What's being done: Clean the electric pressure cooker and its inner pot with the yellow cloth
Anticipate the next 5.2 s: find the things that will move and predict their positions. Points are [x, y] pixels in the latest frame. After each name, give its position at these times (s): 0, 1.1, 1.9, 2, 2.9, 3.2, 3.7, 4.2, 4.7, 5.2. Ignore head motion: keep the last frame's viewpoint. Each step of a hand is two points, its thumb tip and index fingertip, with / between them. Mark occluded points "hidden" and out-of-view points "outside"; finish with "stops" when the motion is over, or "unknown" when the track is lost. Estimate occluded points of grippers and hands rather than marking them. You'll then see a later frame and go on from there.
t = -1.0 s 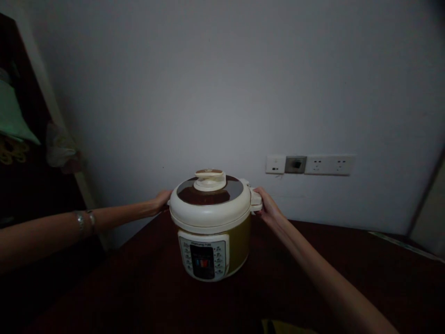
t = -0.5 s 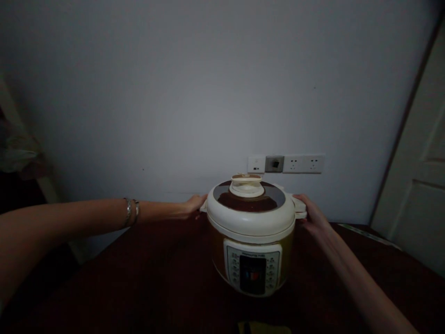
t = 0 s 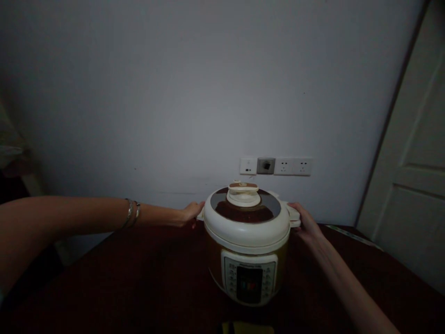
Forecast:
left hand: [209, 202]/[205, 217] [256, 178]/[250, 179] [266, 184]/[254, 188] [265, 184]/[254, 187] [258, 186]/[253, 188] [259, 185]/[253, 188] [258, 186]/[255, 189] [257, 189]/[257, 191] stops
right hand: [285, 206]/[288, 211] [287, 206]/[289, 215] [313, 260]/[310, 256] [312, 262]/[308, 257] [310, 265]/[303, 263] [310, 266]/[303, 264] [310, 266]/[303, 265] [310, 266]/[303, 265] [311, 240]/[307, 231] [296, 218]/[295, 198]

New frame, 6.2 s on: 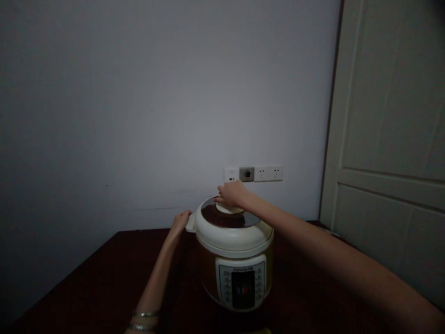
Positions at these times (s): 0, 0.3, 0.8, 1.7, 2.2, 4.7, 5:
white and brown hinged cooker lid: [233, 218] [232, 218] [233, 218] [239, 197] [254, 182] hidden [309, 176]
right hand: [211, 202]/[222, 194] [212, 201]/[222, 193] [216, 197]/[223, 193] [232, 175]/[234, 177] [253, 159]/[254, 168] unknown

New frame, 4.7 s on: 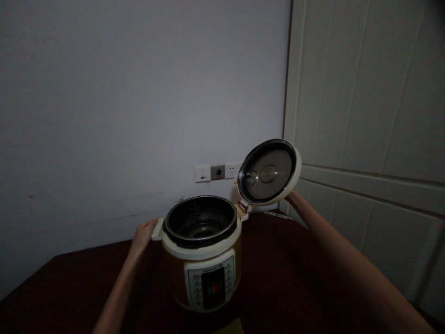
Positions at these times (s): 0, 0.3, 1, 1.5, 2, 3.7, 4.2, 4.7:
gold inner pot with black lining: [201, 223] [201, 223] [201, 223] [201, 223] [202, 222] [25, 218] outside outside
left hand: [158, 220]/[163, 222] [151, 218]/[158, 215] [156, 199]/[155, 201] [176, 210]/[168, 213] [174, 223]/[168, 220] outside outside outside

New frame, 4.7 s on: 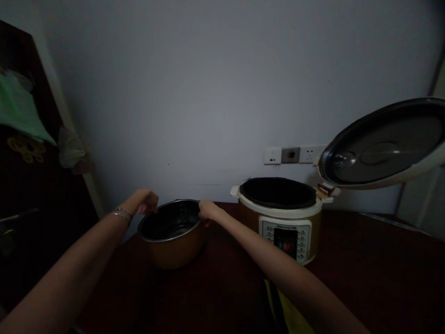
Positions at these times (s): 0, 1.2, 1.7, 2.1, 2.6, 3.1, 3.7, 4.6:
yellow cloth: [285, 311] [285, 311] [285, 311] [285, 311] [285, 311] [336, 275] [265, 172] [262, 193]
right hand: [202, 220]/[201, 220] [203, 225]/[201, 224] [215, 231]/[218, 230] [306, 286]/[316, 285] [303, 303]/[297, 280] [335, 273]/[322, 262] [271, 171]/[264, 169] [266, 188]/[259, 190]

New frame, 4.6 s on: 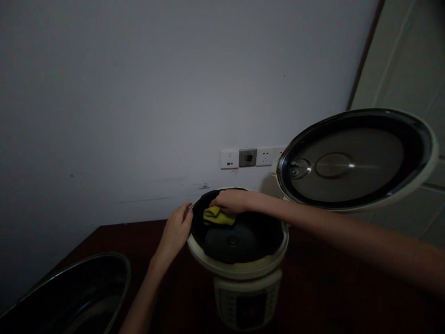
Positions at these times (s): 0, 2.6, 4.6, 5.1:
yellow cloth: [218, 216] hidden hidden [211, 233]

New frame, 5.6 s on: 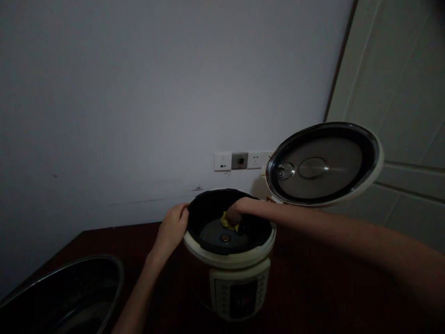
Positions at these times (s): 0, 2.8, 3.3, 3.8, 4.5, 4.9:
yellow cloth: [229, 222] [218, 221] [214, 225] [210, 229] [223, 231] [227, 231]
right hand: [229, 231]/[229, 228] [219, 234]/[217, 230] [238, 255]/[238, 255] [223, 229]/[218, 232] [233, 235]/[218, 240] [235, 229]/[222, 237]

